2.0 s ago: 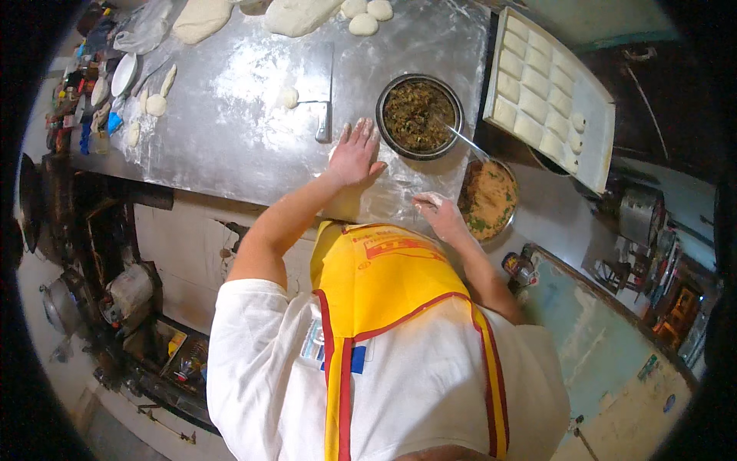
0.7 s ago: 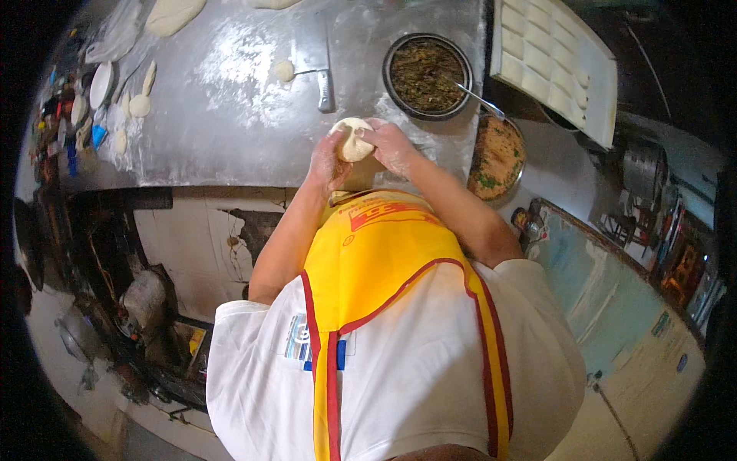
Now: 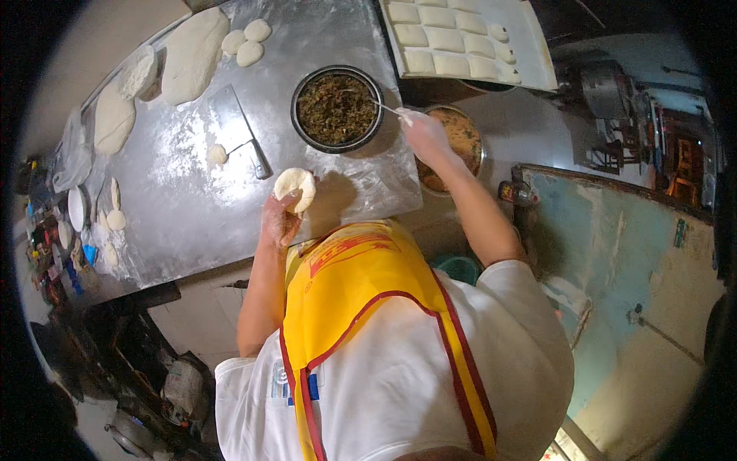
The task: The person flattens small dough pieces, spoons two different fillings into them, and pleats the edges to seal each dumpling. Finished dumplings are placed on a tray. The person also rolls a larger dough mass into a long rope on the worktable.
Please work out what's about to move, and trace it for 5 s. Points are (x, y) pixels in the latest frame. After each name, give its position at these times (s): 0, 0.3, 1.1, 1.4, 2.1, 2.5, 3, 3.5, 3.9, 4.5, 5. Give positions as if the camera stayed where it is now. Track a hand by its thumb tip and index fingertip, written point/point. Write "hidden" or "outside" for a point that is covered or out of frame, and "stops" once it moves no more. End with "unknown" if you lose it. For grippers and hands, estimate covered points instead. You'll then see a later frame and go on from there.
small dough piece (dumpling): (295, 189) (295, 197) (291, 186) (308, 167) (310, 154) (308, 154) (310, 156) (302, 151) (307, 153) (312, 130) (327, 109)
long metal spoon: (385, 107) (375, 108) (385, 109) (389, 101) (364, 87) (378, 109) (380, 113) (381, 109) (378, 114) (385, 105) (377, 99)
left hand: (297, 191)/(298, 175) (297, 199)/(299, 181) (293, 183)/(298, 170) (309, 166)/(312, 153) (307, 149)/(311, 139) (304, 149)/(304, 141) (306, 150)/(306, 142) (302, 148)/(303, 138) (304, 148)/(306, 139) (311, 124)/(311, 117) (336, 101)/(330, 92)
right hand: (401, 121)/(398, 117) (396, 131)/(393, 123) (402, 129)/(398, 120) (407, 124)/(401, 112) (393, 102)/(384, 93) (396, 115)/(391, 111) (395, 118)/(390, 115) (403, 112)/(396, 116) (394, 117)/(389, 115) (410, 110)/(400, 112) (409, 107)/(410, 113)

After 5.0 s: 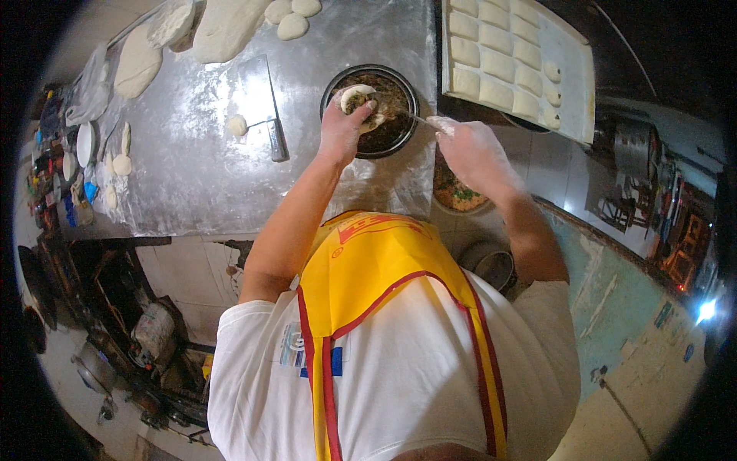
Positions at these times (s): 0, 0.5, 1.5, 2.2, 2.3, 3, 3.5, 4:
small dough piece (dumpling): (360, 107) (356, 112) (368, 121) (375, 129) (377, 124) stops
long metal spoon: (416, 118) (411, 116) hidden hidden hidden (376, 93) stops
left hand: (372, 103)/(368, 92) (362, 106)/(364, 95) (370, 114)/(373, 103) (378, 119)/(386, 113) (374, 113)/(384, 109) (379, 111)/(384, 101) (374, 113)/(379, 104) (377, 117)/(383, 106)
right hand: (445, 135)/(444, 140) (424, 121)/(423, 117) (383, 107)/(383, 105) (387, 110)/(386, 109) (392, 106)/(392, 103) (388, 110)/(391, 104) stops

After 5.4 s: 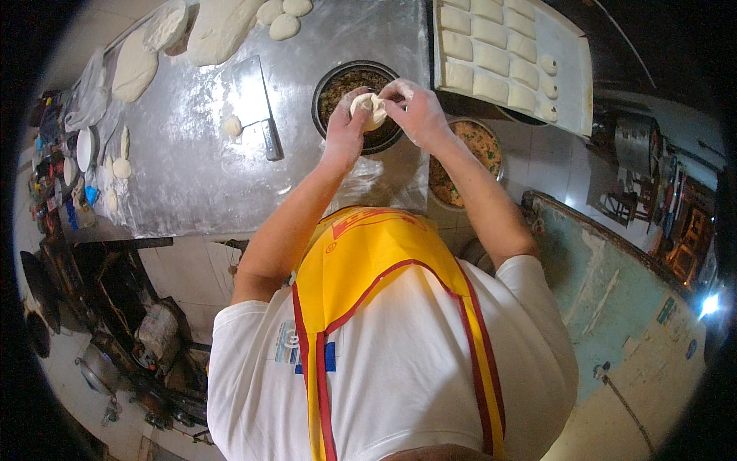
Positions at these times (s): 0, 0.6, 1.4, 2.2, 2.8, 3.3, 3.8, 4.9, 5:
small dough piece (dumpling): (368, 112) (371, 113) (374, 110) (362, 103) (350, 139) (332, 145) (334, 127) (352, 111) (352, 111)
left hand: (365, 107)/(369, 95) (348, 92)/(376, 94) (337, 81)/(380, 87) (321, 76)/(369, 77) (325, 110)/(355, 118) (307, 119)/(335, 125) (306, 107)/(334, 107) (317, 89)/(348, 90) (317, 89)/(348, 90)
right hand: (382, 103)/(383, 101) (384, 107)/(383, 101) (387, 105)/(385, 94) (374, 100)/(373, 89) (378, 113)/(374, 103) (354, 101)/(358, 95) (372, 89)/(371, 88) (361, 106)/(361, 101) (362, 107)/(361, 100)

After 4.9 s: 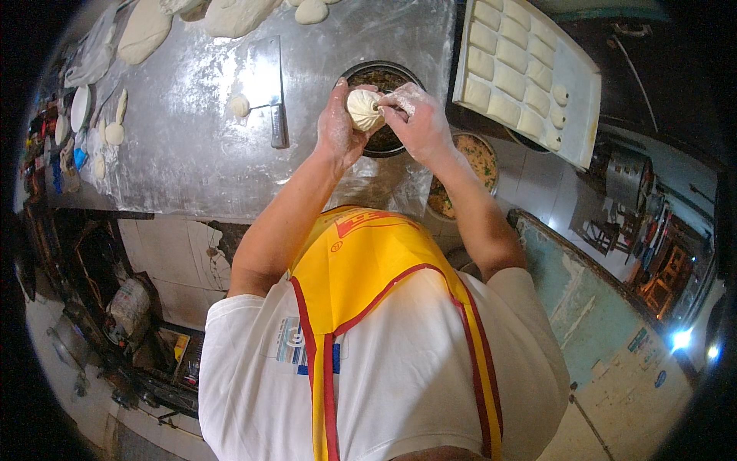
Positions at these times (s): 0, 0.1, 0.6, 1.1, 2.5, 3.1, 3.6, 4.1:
small dough piece (dumpling): (365, 109) (365, 110) (364, 109) (383, 125) (563, 77) stops
small dough piece (dumpling): (311, 12) (311, 12) (311, 12) (311, 12) (311, 12) (319, 18) (314, 133) (319, 163)
left hand: (340, 82)/(371, 90) (340, 83)/(372, 89) (342, 83)/(377, 89) (380, 77)/(417, 99) (287, 58)/(289, 57) (335, 28)/(326, 10) (327, 142)/(328, 120) (347, 164)/(335, 128)
right hand: (385, 109)/(385, 103) (386, 110)/(385, 103) (384, 123)/(381, 105) (393, 146)/(391, 101) (563, 84)/(564, 71) (581, 152)/(569, 140) (498, 163)/(491, 151) (372, 193)/(370, 186)

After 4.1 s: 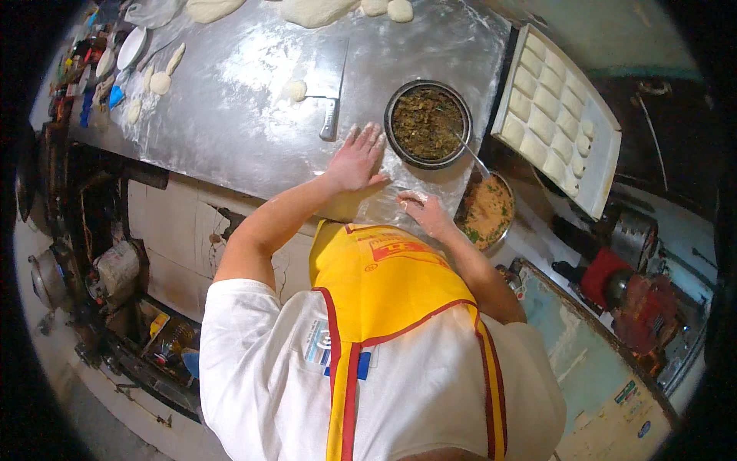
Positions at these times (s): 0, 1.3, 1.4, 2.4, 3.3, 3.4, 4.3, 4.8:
small dough piece (dumpling): (358, 165) (380, 150) (381, 150) (380, 140) (379, 140) (379, 139) (425, 109) (429, 108)
long metal spoon: (469, 150) (469, 150) (469, 150) (457, 130) (455, 149) (454, 149) (469, 142) (476, 127)
left hand: (384, 173)/(380, 136) (371, 141)/(383, 141) (375, 140)/(386, 140) (379, 137)/(383, 130) (373, 135)/(377, 130) (374, 135)/(377, 130) (434, 121)/(430, 107) (438, 110)/(435, 96)
right hand: (404, 204)/(402, 198) (385, 144)/(382, 137) (389, 142)/(385, 135) (480, 147)/(467, 133) (469, 162)/(462, 157) (468, 163)/(460, 155) (490, 160)/(479, 153) (498, 149)/(492, 145)

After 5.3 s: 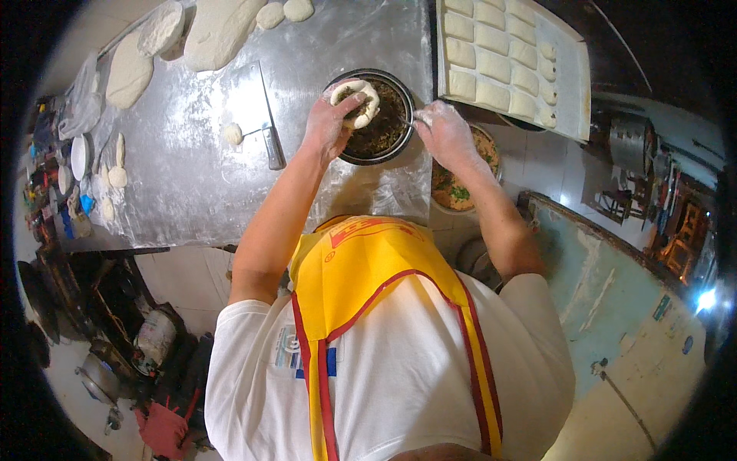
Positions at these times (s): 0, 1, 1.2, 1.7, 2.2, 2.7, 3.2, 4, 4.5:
small dough piece (dumpling): (356, 104) (361, 115) (362, 115) (366, 118) (366, 112) (367, 119) (367, 124) (372, 108) (373, 115)
left hand: (360, 95)/(360, 84) (365, 108)/(368, 95) (365, 107)/(369, 95) (367, 109)/(373, 101) (359, 101)/(370, 97) (365, 104)/(372, 95) (361, 111)/(370, 103) (354, 100)/(370, 95) (367, 105)/(374, 98)
right hand: (418, 121)/(418, 115) (380, 100)/(378, 98) (379, 97)/(377, 100) (378, 99)/(375, 94) (385, 98)/(386, 95) (380, 109)/(382, 102) (380, 114)/(379, 105) (389, 100)/(386, 95) (388, 105)/(385, 100)

